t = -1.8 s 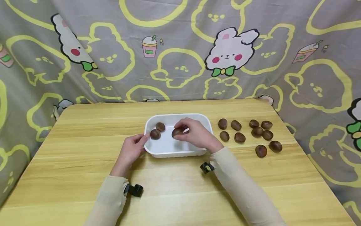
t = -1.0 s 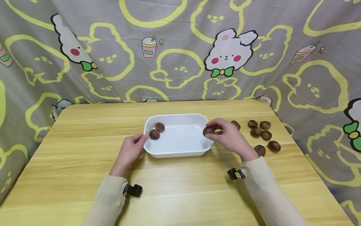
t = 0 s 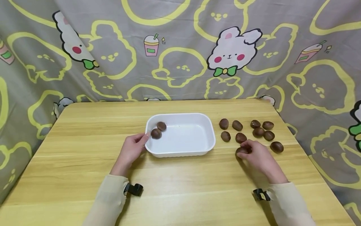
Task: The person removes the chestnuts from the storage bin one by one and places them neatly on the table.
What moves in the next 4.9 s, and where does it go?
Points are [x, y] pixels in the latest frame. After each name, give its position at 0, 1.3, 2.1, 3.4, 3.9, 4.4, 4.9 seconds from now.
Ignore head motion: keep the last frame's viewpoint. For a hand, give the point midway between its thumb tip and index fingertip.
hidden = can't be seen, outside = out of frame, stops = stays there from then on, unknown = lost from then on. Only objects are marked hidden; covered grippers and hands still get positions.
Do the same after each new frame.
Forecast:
brown chestnut: [161, 126] [161, 126] [161, 126] [163, 128] [163, 128] [166, 126] [176, 121]
right hand: [240, 150] [228, 127] [172, 117] [165, 132] [164, 133] [164, 130] [174, 123]

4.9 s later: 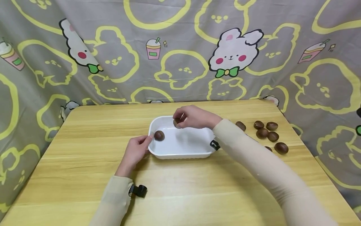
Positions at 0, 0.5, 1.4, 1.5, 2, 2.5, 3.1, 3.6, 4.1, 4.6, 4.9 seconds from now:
brown chestnut: [178, 122] [197, 124] [230, 144] [230, 145] [231, 150] stops
right hand: [175, 124] [196, 125] [229, 143] [229, 146] [231, 150] [231, 150] [229, 141] [210, 133] [183, 126] [164, 123] [160, 125]

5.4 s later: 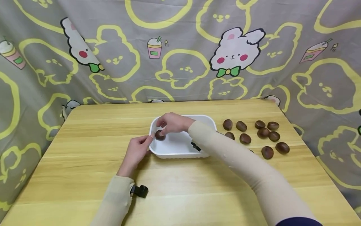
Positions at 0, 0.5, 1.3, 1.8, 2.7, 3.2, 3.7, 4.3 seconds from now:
brown chestnut: [160, 135] [160, 135] [159, 136] [166, 128] [206, 134] [228, 150] [237, 164] [237, 166]
right hand: [159, 132] [159, 138] [157, 139] [165, 130] [205, 135] [227, 150] [235, 162] [237, 164]

